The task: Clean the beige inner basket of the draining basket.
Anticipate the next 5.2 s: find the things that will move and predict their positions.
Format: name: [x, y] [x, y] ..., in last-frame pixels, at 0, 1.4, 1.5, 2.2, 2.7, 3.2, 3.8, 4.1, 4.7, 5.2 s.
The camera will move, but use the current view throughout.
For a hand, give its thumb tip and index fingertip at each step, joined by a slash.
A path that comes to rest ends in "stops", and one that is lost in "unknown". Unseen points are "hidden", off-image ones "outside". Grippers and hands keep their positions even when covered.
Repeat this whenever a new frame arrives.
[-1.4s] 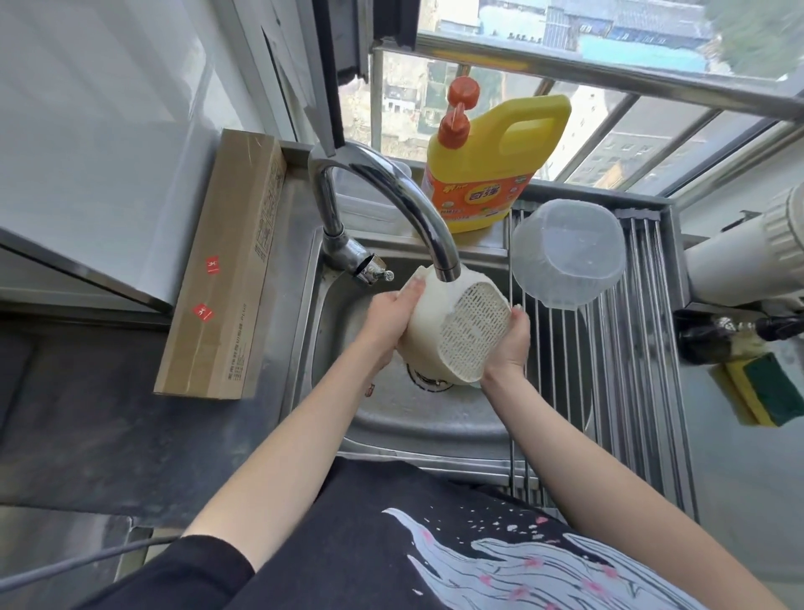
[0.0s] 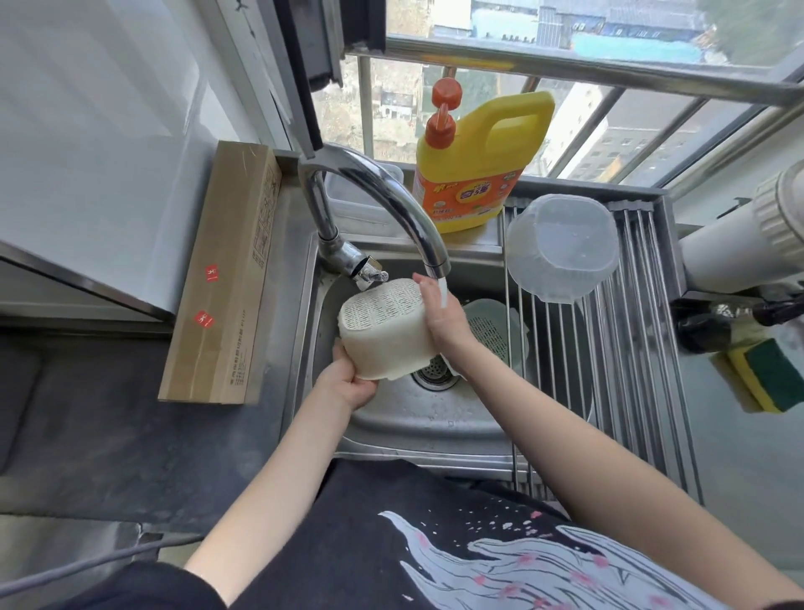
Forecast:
beige inner draining basket: [387, 331] [425, 334] [426, 337] [452, 339] [457, 326] [440, 379] [441, 380] [434, 408] [445, 375] [479, 389]
left hand: [350, 328]/[366, 328] [387, 359]/[383, 338] [389, 362]/[388, 351] [411, 328]/[419, 316] [450, 363]/[452, 364] unknown
right hand: [421, 282]/[417, 280] [473, 323]/[490, 316] [473, 319]/[483, 323] [492, 360]/[486, 366] [466, 294]/[476, 256] [459, 329]/[456, 297] [482, 316]/[473, 338] [473, 345]/[488, 381] [476, 378]/[481, 321] [530, 347]/[520, 353]

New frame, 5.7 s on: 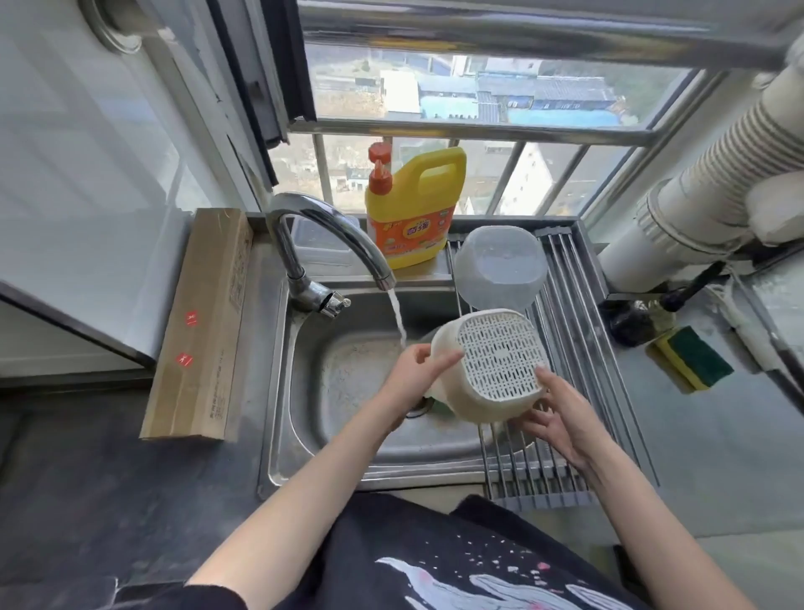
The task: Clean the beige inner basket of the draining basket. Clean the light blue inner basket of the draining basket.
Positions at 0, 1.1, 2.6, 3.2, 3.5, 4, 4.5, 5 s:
beige inner draining basket: [489, 365] [524, 334] [519, 338] stops
light blue inner draining basket: [449, 353] [449, 353] [382, 351] [373, 366] [376, 359] [408, 369] [401, 316] [399, 348]
left hand: [466, 348]/[444, 349] [430, 339]/[426, 342] [357, 401]/[366, 383] [338, 341]/[329, 365] [360, 397]/[364, 391] [367, 387]/[369, 390] [382, 366]/[394, 352] [375, 384]/[390, 374]
right hand: [531, 372]/[521, 371] [495, 350]/[497, 337] [407, 390]/[393, 353] [385, 313]/[408, 314] [413, 324]/[412, 306] [407, 340]/[386, 345] [358, 360]/[363, 349] [435, 335]/[414, 314]

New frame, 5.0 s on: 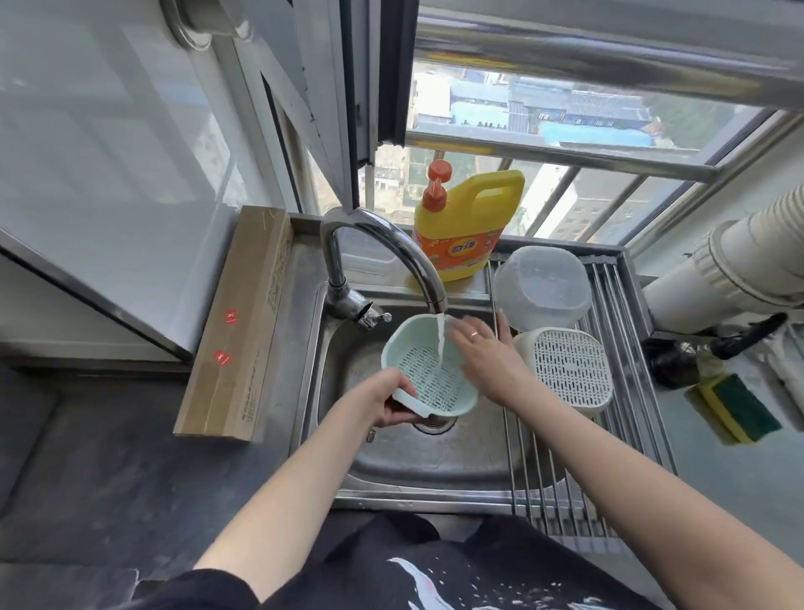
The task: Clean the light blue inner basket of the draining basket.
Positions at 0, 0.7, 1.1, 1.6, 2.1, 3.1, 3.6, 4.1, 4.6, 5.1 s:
light blue inner draining basket: [431, 366] [431, 384] [451, 392] [430, 364] [425, 396] [433, 366] [453, 391] [476, 357] [453, 354] [453, 416]
left hand: [406, 402]/[421, 393] [418, 401]/[405, 394] [420, 368]/[417, 374] [402, 388]/[411, 371] [385, 378]/[395, 366] [408, 395]/[413, 375] [409, 410]/[417, 400] [446, 409]/[456, 386] [425, 370]/[437, 373] [406, 389]/[409, 388]
right hand: [471, 357]/[450, 334] [414, 331]/[423, 314] [439, 323]/[432, 319] [478, 355]/[469, 303] [444, 335]/[426, 319] [484, 362]/[484, 341] [440, 378]/[435, 364] [435, 362]/[427, 360] [438, 404]/[435, 389] [432, 375]/[418, 334]

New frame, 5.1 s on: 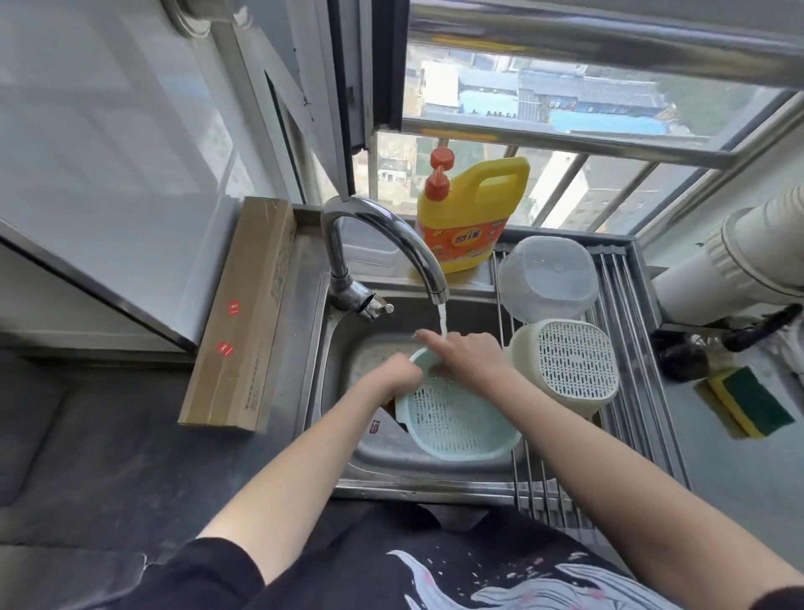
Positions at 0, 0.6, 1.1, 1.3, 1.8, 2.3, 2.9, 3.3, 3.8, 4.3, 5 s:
light blue inner draining basket: [456, 407] [440, 343] [462, 324] [465, 326] [447, 393] [424, 369] [434, 373] [444, 361] [447, 339] [472, 322] [450, 338]
left hand: [408, 381]/[412, 379] [430, 387]/[435, 375] [438, 353]/[425, 341] [448, 347]/[431, 344] [423, 347]/[400, 382] [397, 379]/[406, 373] [406, 330]/[424, 340] [413, 347]/[431, 361] [410, 350]/[434, 342] [439, 342]/[444, 333] [441, 344]/[407, 340]
right hand: [434, 366]/[421, 325] [489, 320]/[491, 300] [498, 319]/[515, 295] [499, 304]/[491, 255] [432, 335]/[433, 326] [435, 316]/[427, 299] [473, 340]/[471, 345] [490, 335]/[488, 351] [426, 375]/[431, 373] [483, 384]/[466, 371] [463, 392]/[442, 378]

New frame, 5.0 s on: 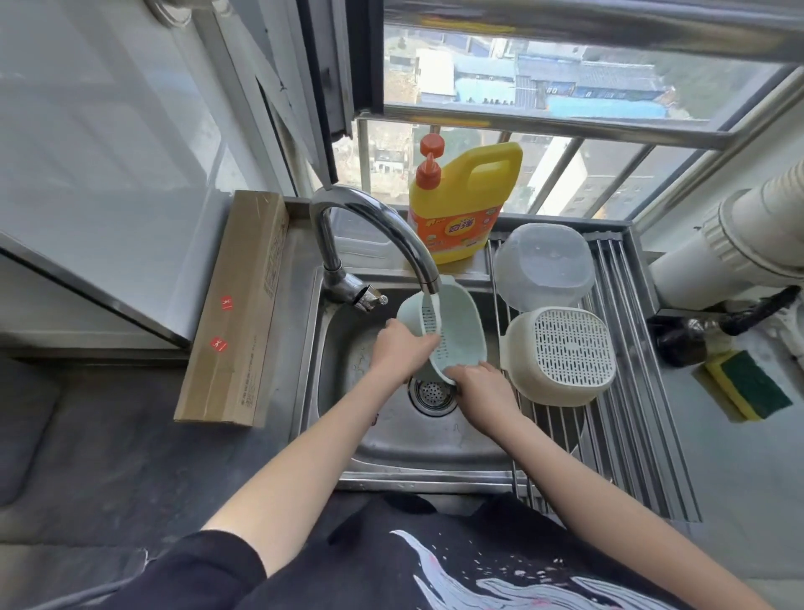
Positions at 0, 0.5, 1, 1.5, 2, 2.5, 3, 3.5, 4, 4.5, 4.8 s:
light blue inner draining basket: [446, 328] [420, 348] [462, 375] [448, 390] [434, 376] [431, 379] [445, 395] [439, 371] [432, 375] [435, 382] [436, 374]
chrome faucet handle: [373, 299] [373, 299] [373, 299] [380, 299] [377, 294] [364, 280] [358, 280] [364, 294] stops
left hand: [436, 335]/[402, 332] [431, 327]/[392, 344] [366, 289]/[386, 313] [381, 298]/[388, 298] [380, 284]/[381, 290] [371, 271]/[373, 267] [360, 262]/[379, 261] [386, 340]/[402, 376] [399, 333]/[413, 342] [394, 353]/[417, 364] [406, 361]/[409, 377]
right hand: [460, 382]/[438, 369] [453, 383]/[427, 359] [498, 423]/[498, 402] [496, 428]/[498, 413] [487, 413]/[486, 395] [485, 417]/[473, 400] [502, 434]/[496, 414] [489, 420]/[497, 403] [476, 346]/[458, 355] [468, 362]/[476, 356] [460, 372]/[498, 351]

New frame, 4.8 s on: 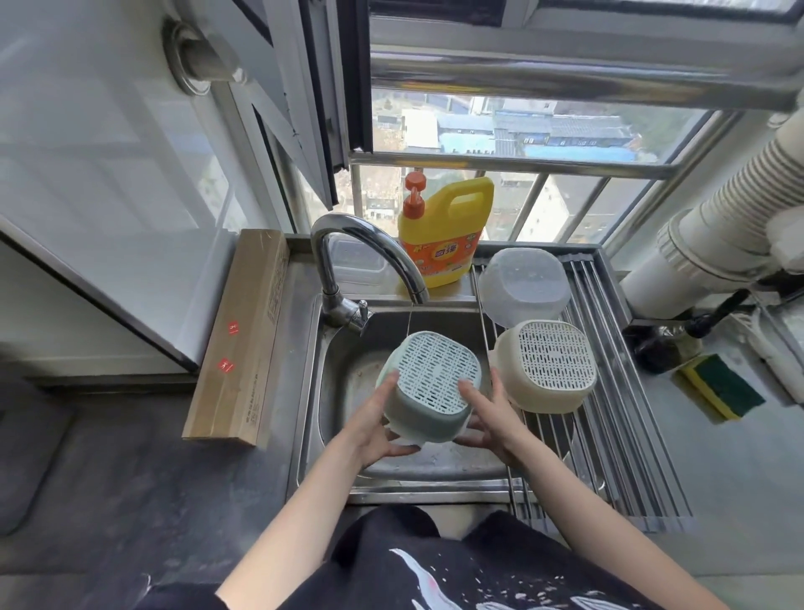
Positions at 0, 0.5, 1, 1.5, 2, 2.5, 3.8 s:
light blue inner draining basket: [430, 385] [424, 396] [427, 388] [426, 398] [433, 396] [486, 435] [571, 463]
left hand: [401, 371]/[405, 390] [407, 386]/[385, 370] [405, 368]/[398, 378] [410, 366]/[392, 382] [406, 376]/[389, 387] [459, 417]/[429, 426] [548, 437]/[523, 459]
right hand: [451, 380]/[486, 363] [453, 386]/[475, 387] [463, 379]/[469, 388] [461, 384]/[470, 404] [469, 384]/[470, 397] [530, 421]/[523, 435] [634, 460]/[610, 451]

